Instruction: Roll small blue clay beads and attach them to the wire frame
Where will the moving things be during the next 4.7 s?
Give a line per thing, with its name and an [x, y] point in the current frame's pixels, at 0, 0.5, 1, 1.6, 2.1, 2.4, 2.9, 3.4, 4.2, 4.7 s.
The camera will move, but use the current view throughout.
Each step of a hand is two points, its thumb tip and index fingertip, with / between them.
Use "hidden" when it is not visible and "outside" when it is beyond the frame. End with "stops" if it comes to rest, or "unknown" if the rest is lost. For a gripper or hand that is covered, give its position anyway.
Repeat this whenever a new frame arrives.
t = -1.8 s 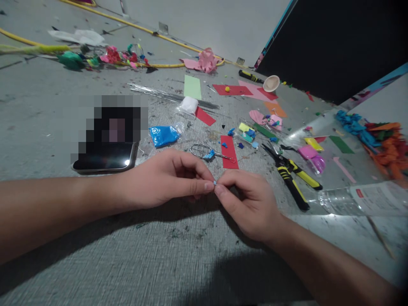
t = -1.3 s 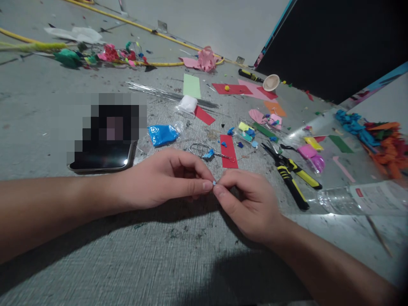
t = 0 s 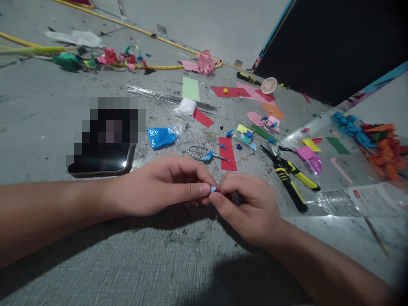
light blue clay bead: [213, 190] [212, 189] [209, 192] [205, 195] stops
tiny light blue clay piece: hidden hidden hidden [198, 173] [208, 175] [209, 177] hidden hidden hidden hidden
left hand: [216, 195]/[214, 198] [216, 199]/[215, 198] [201, 194]/[205, 202] [190, 173]/[198, 173] [201, 174]/[206, 177] [205, 179]/[205, 182] [207, 182]/[201, 191] [201, 178]/[207, 180] [202, 178]/[200, 177] [199, 177]/[201, 181]
right hand: [207, 198]/[220, 210] [206, 198]/[219, 209] [228, 174]/[228, 194] [227, 173]/[227, 195] [212, 185]/[209, 181] [212, 181]/[207, 182] [220, 174]/[218, 181] [214, 177]/[214, 178] [202, 187]/[208, 191] [215, 173]/[208, 180]

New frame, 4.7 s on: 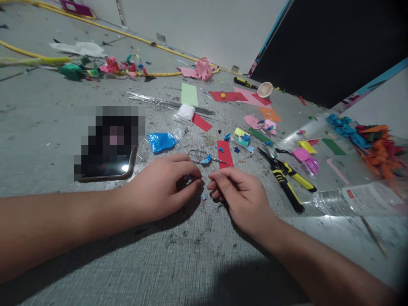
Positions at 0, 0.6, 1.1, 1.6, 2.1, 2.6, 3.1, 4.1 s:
left hand: [198, 181]/[200, 184] [205, 193]/[212, 199] [203, 180]/[205, 189] [204, 187]/[201, 197] [208, 193]/[203, 205] [208, 188]/[202, 200] [207, 190]/[201, 202] [204, 193]/[197, 205]
right hand: [213, 177]/[207, 183] [216, 176]/[209, 184] [217, 181]/[206, 179] [207, 195]/[204, 194] [211, 198]/[200, 193] [211, 195]/[203, 193] [210, 195]/[205, 197] [197, 201]/[207, 187]

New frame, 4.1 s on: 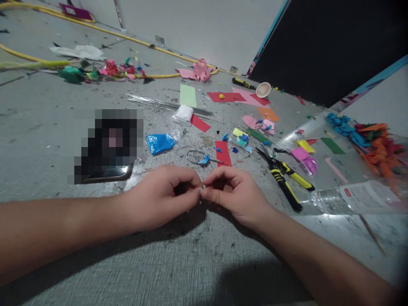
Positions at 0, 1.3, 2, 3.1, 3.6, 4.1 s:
light blue clay bead: hidden [207, 199] [208, 189] [203, 175] [201, 169] hidden
tiny light blue clay piece: hidden hidden hidden [212, 182] [213, 173] [208, 168]
left hand: [202, 192]/[195, 204] [204, 196]/[206, 202] [205, 189]/[209, 197] [207, 178]/[200, 178] [205, 176]/[205, 178] unknown
right hand: [194, 200]/[205, 186] [212, 177]/[215, 176] [216, 180]/[218, 180] [222, 193]/[209, 183] [228, 195]/[213, 172] [223, 213]/[209, 168]

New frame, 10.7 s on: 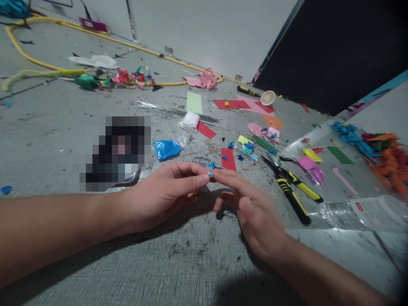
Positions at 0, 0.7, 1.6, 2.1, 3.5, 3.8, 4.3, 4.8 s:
light blue clay bead: [210, 174] [210, 177] [207, 173] [206, 174] hidden hidden [209, 199] hidden
left hand: [213, 177]/[210, 182] [215, 183]/[213, 178] [214, 179]/[206, 178] [214, 180]/[205, 177] [198, 202]/[203, 208] [203, 195]/[204, 200] [191, 185]/[198, 189] [200, 181]/[209, 189]
right hand: [240, 198]/[214, 178] [220, 213]/[211, 178] [207, 215]/[206, 174] [207, 214]/[206, 174] [219, 190]/[213, 183] [218, 191]/[213, 182] [218, 190]/[212, 182] [212, 198]/[209, 194]

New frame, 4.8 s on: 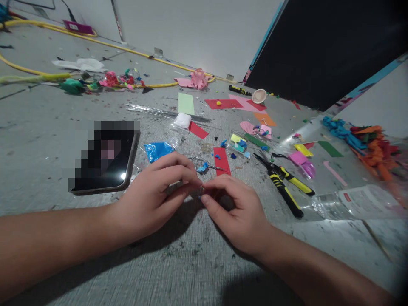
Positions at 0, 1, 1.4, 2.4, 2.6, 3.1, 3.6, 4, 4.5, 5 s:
left hand: [191, 182]/[200, 189] [204, 197]/[200, 208] [202, 191]/[200, 203] [203, 191]/[199, 204] [204, 191]/[199, 204] [203, 192]/[196, 207] [205, 190]/[196, 204] [206, 193]/[206, 203] [205, 191]/[198, 205] [206, 192]/[198, 206]
right hand: [204, 198]/[201, 194] [211, 199]/[209, 205] [219, 192]/[218, 203] [211, 193]/[207, 196] [207, 197]/[205, 197] [205, 198]/[201, 198] [211, 192]/[209, 196] [208, 194]/[204, 194] [210, 193]/[206, 194] [209, 198]/[207, 201]

